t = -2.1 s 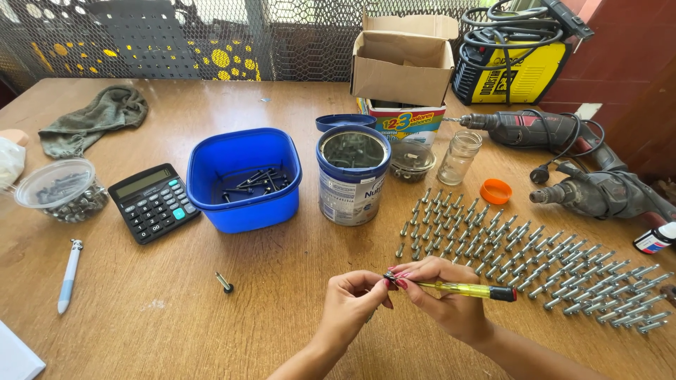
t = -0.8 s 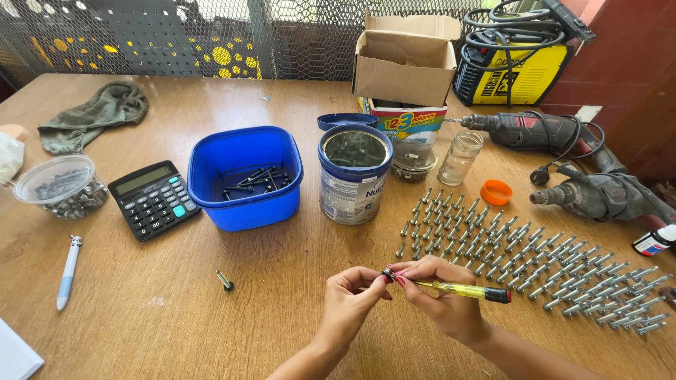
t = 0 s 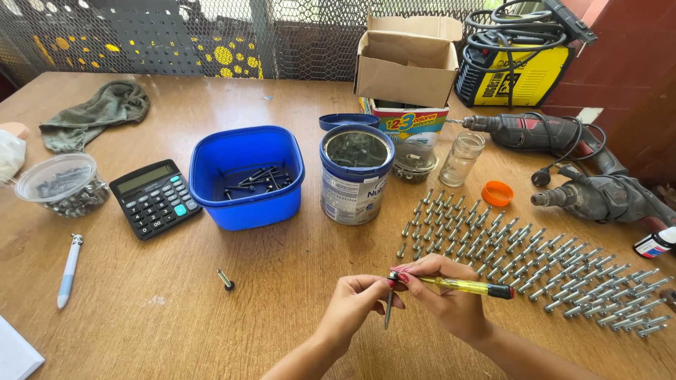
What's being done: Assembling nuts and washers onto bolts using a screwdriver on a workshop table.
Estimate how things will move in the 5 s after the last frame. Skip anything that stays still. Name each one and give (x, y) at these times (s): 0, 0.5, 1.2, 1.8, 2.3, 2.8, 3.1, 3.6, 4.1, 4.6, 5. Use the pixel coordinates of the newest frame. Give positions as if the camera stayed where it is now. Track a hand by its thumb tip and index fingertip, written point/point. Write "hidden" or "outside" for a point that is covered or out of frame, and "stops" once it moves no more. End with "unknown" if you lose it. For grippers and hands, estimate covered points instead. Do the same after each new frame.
silver bolt with black washer: (390, 300) (382, 296) (380, 290) (382, 292) (385, 280) (381, 291) (383, 289) (386, 278) (385, 283) (387, 274) (384, 291)
left hand: (390, 282)/(404, 289) (391, 279)/(398, 287) (390, 278)/(396, 286) (391, 277)/(395, 284) (391, 279)/(395, 285) (388, 274)/(394, 278) (391, 276)/(392, 281) (393, 278)/(392, 282) (391, 276)/(395, 282) (393, 279)/(392, 283) (386, 274)/(399, 279)

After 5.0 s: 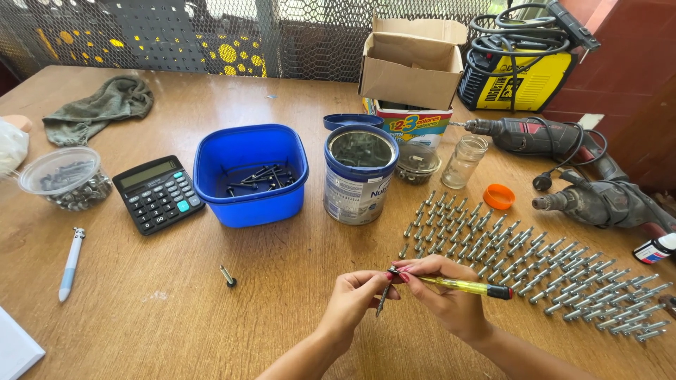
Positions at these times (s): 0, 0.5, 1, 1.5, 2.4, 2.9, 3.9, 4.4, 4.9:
silver bolt with black washer: (386, 291) (389, 276) (389, 275) (386, 280) (389, 275) (387, 284) (389, 274) (383, 291) (388, 277)
left hand: (388, 274)/(401, 280) (393, 279)/(397, 284) (392, 279)/(396, 285) (391, 274)/(395, 281) (393, 281)/(394, 287) (393, 277)/(397, 284) (392, 277)/(393, 282) (393, 276)/(396, 285) (391, 286)/(390, 288)

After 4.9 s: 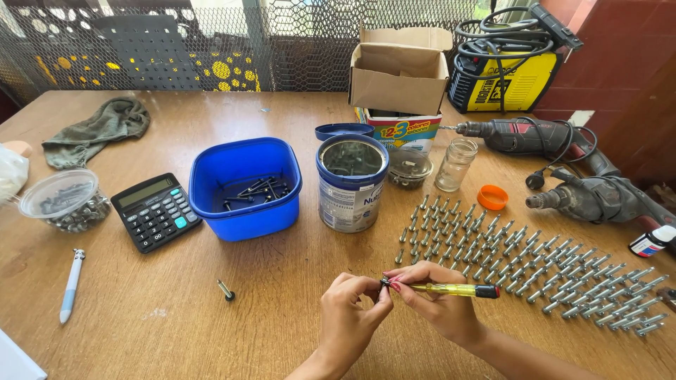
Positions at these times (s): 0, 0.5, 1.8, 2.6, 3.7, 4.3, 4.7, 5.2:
yellow screwdriver with black and red cap: (448, 289) (449, 287) (439, 290) (435, 298) (443, 277) stops
silver bolt with black washer: (383, 284) (386, 280) (380, 286) (384, 283) (376, 300) (381, 300) stops
left hand: (386, 292)/(385, 295) (391, 285)/(392, 295) (392, 290)/(390, 294) (388, 290)/(385, 286) (391, 286)/(395, 291) (382, 279)/(399, 291) (381, 279)/(397, 297) (391, 288)/(386, 300)

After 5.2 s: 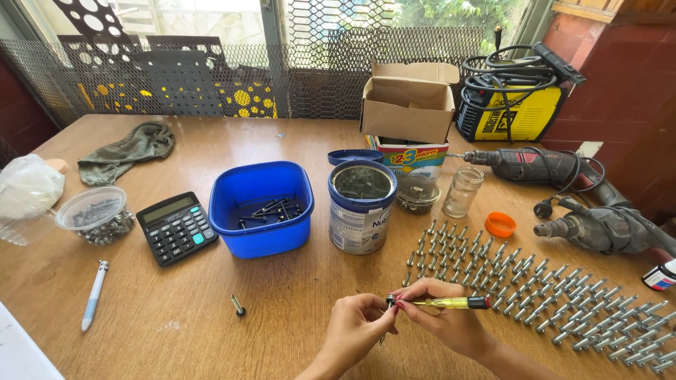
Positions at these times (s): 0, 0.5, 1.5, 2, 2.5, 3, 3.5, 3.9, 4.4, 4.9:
silver bolt with black washer: (387, 317) (385, 324) (391, 322) (387, 327) (392, 323) (387, 331) (393, 323) (389, 324) (391, 326) (392, 318)
left hand: (398, 310)/(393, 321) (396, 309)/(398, 317) (394, 305)/(405, 313) (403, 313)/(404, 325) (399, 309)/(410, 317) (402, 317)/(400, 332) (398, 310)/(407, 319) (405, 314)/(399, 321) (399, 311)/(404, 321) (394, 302)/(409, 311)

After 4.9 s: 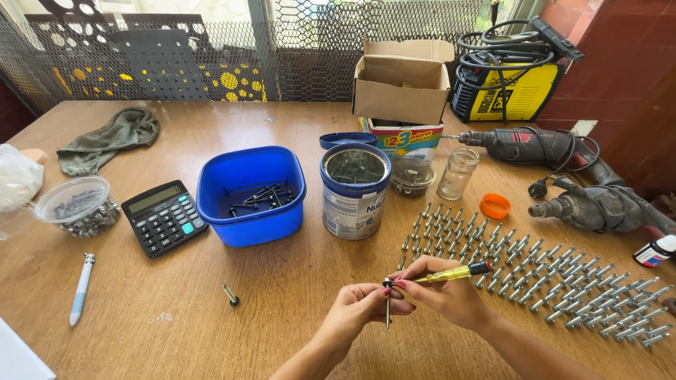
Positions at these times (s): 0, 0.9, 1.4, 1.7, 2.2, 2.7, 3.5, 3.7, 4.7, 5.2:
yellow screwdriver with black and red cap: (445, 275) (436, 289) (427, 305) (422, 306) (421, 306) (420, 302) (420, 305) stops
silver bolt with black washer: (388, 303) (377, 277) (386, 279) stops
left hand: (389, 287)/(404, 295) (381, 278)/(385, 273) (389, 287)/(393, 280) (392, 290)/(394, 281) (393, 291)/(395, 282) (389, 285)/(392, 274) stops
right hand: (401, 286)/(400, 282) (396, 283)/(387, 281) (388, 300)/(378, 297) (383, 303)/(380, 302) stops

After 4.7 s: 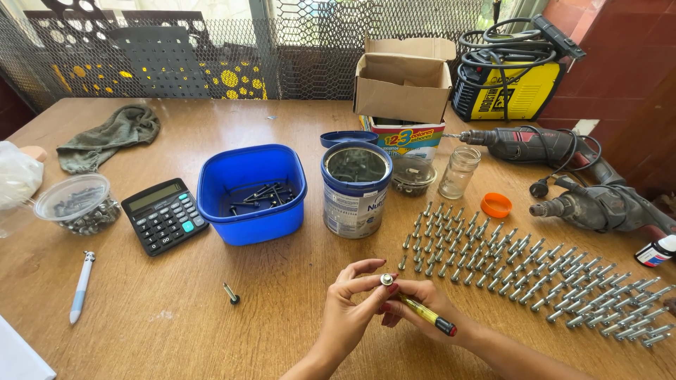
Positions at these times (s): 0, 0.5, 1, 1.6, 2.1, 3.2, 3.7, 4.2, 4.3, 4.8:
yellow screwdriver with black and red cap: (423, 311) (422, 308) (422, 311) (456, 278) (396, 182) (281, 301) (414, 335) (444, 328) (449, 311) (440, 274)
silver bolt with black washer: (387, 281) (386, 281) (384, 278) (389, 256) (367, 174) hidden hidden hidden hidden hidden
silver bolt with black washer: (230, 294) (230, 294) (230, 294) (230, 294) hidden (242, 288) (378, 277) (377, 293) stops
left hand: (392, 286)/(396, 278) (393, 285)/(395, 276) (393, 286)/(391, 276) (395, 289)/(389, 274) (401, 296)/(398, 286) (395, 312)/(387, 287) (376, 270)/(389, 276) (382, 277)/(390, 281) stops
right hand: (384, 305)/(377, 302) (384, 305)/(382, 301) (384, 305)/(382, 301) (416, 265)/(408, 259) (374, 169)/(375, 167) (271, 282)/(266, 292) (387, 309)/(392, 305) (409, 300)/(398, 274) (417, 282)/(411, 270) (407, 282)/(401, 269)

